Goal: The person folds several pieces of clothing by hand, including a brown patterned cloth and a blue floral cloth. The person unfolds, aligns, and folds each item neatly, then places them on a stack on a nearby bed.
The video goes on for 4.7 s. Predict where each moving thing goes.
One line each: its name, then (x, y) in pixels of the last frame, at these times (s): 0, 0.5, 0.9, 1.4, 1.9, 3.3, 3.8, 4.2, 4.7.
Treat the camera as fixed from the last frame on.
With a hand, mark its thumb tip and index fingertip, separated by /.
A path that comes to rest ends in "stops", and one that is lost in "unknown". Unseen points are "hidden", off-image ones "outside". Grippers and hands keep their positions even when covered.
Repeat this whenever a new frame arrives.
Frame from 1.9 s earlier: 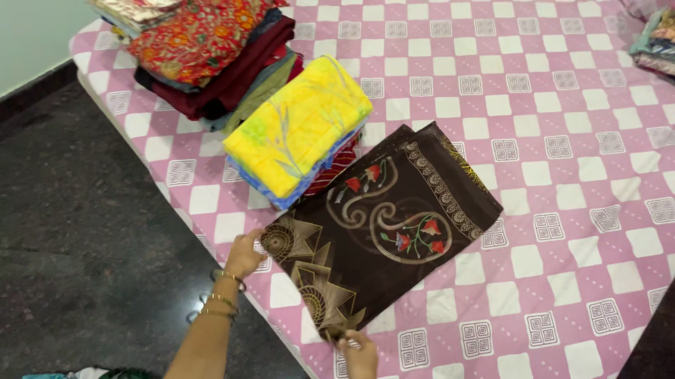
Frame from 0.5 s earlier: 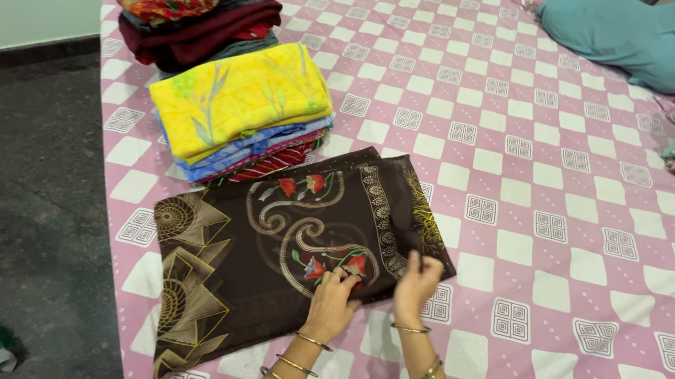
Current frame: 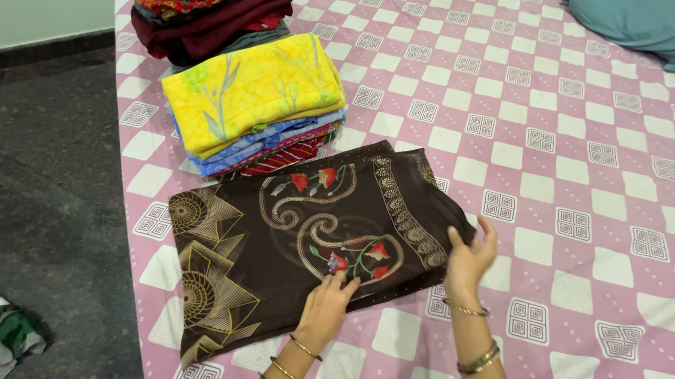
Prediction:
brown saree with gold and floral patterns: (316, 251) (318, 251) (315, 253) (321, 245) (320, 246) (316, 239) (310, 244) (312, 233) (312, 247)
left hand: (340, 300)/(355, 279) (301, 288)/(299, 261) (302, 278)/(279, 227) (309, 272)/(280, 221) (255, 213)/(257, 182) (185, 221)/(181, 214) (177, 227)/(159, 219) (237, 235)/(219, 216) (241, 262)/(220, 235)
right hand: (450, 233)/(474, 221) (440, 235)/(442, 242) (402, 188)/(415, 170) (393, 174)/(382, 151) (399, 183)/(389, 178) (375, 156)/(374, 151) (363, 160)/(369, 155) (328, 186)/(332, 165) (404, 204)/(435, 195)

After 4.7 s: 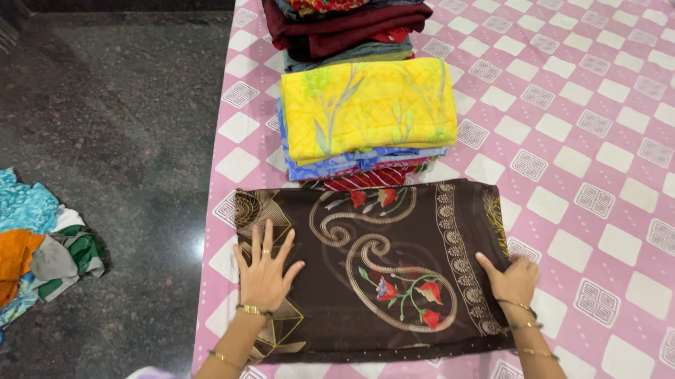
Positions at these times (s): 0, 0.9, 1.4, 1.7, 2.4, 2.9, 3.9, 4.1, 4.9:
brown saree with gold and floral patterns: (371, 270) (328, 284) (326, 284) (326, 285) (325, 295) (326, 298) (383, 297) stops
left hand: (303, 263)/(292, 230) (286, 302)/(279, 280) (253, 326)/(227, 298) (254, 337)/(247, 298) (245, 347)/(242, 309) (242, 322)/(233, 278) outside/(378, 363) outside/(376, 373) (370, 369)/(372, 336)
right hand: (479, 258)/(516, 259) (367, 319)/(364, 276) (365, 299)/(377, 284) (395, 310)/(408, 300) (382, 242)/(387, 235) (336, 307)/(359, 272) (452, 287)/(438, 285) (416, 259)/(429, 238) (409, 305)/(424, 278)

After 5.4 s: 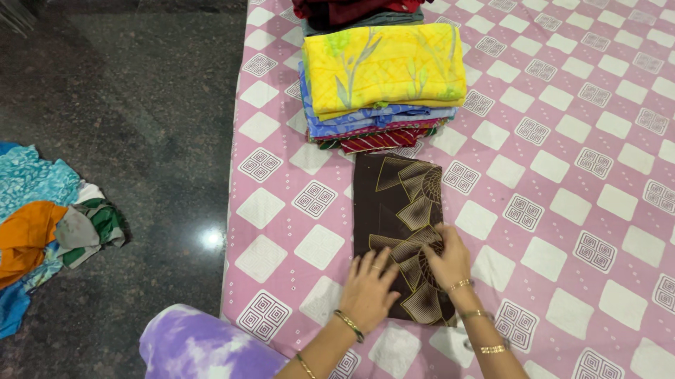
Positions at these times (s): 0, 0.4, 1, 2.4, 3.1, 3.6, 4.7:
left hand: (396, 296)/(396, 265) (413, 308)/(410, 271) (399, 307)/(399, 275) outside outside outside outside
right hand: (424, 247)/(440, 228) (418, 202)/(417, 174) (365, 203)/(375, 173) unknown

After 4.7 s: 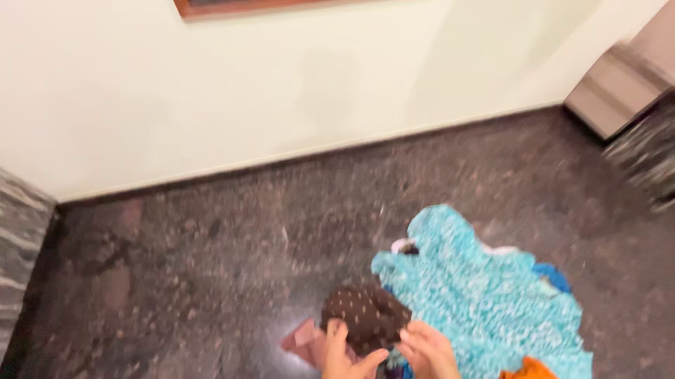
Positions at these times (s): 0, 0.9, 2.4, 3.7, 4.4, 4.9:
dark brown dotted blouse with green cuffs: (365, 316) outside hidden hidden hidden hidden
left hand: (376, 351)/(360, 318) outside unknown
right hand: (411, 338)/(412, 328) outside unknown

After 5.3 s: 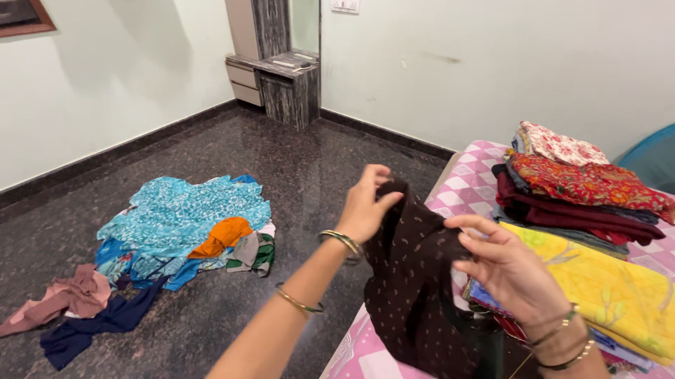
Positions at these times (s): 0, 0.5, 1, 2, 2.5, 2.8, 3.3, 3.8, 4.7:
dark brown dotted blouse with green cuffs: (422, 286) (440, 267) (421, 271) (419, 325) (417, 318) (417, 322) (400, 331) (404, 330) outside
left hand: (398, 188)/(385, 175) (444, 237)/(449, 224) (401, 206)/(412, 215) outside outside outside (362, 355)/(364, 364) (372, 378)/(372, 378) outside/(436, 373)
right hand: (469, 235)/(454, 224) (444, 253)/(447, 208) (495, 250)/(485, 240) (455, 361)/(447, 351) outside/(423, 358) outside/(413, 346) (408, 329)/(420, 330) (396, 368)/(403, 335) outside/(465, 371)

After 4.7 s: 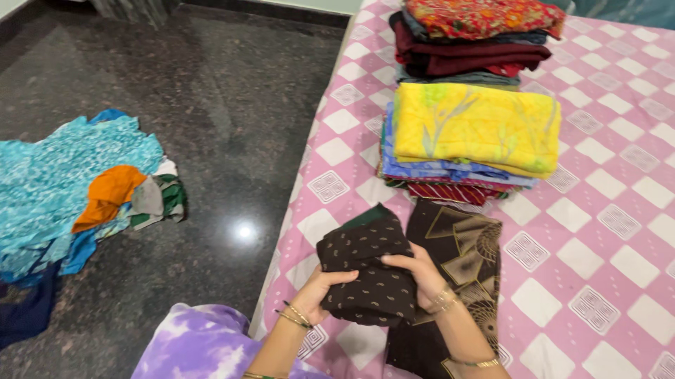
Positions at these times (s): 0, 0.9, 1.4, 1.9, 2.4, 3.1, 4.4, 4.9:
brown saree with gold and floral patterns: (456, 276) (461, 297) (471, 305) (460, 302) (467, 293) (468, 299) (407, 210) (433, 234)
dark brown dotted blouse with green cuffs: (367, 267) (593, 319) (590, 319) (519, 283) (504, 288) hidden hidden hidden
left hand: (355, 273)/(356, 257) (508, 335)/(503, 311) (461, 298)/(476, 264) (402, 273)/(418, 220) (486, 284)/(519, 246) (455, 375)/(480, 357) (329, 265)/(353, 260) (345, 248)/(351, 241)
right hand: (388, 261)/(381, 246) (538, 330)/(558, 305) (597, 330)/(599, 302) (474, 302)/(495, 264) (444, 301)/(456, 279) (524, 260)/(516, 261) (449, 182)/(438, 178) (467, 196)/(472, 190)

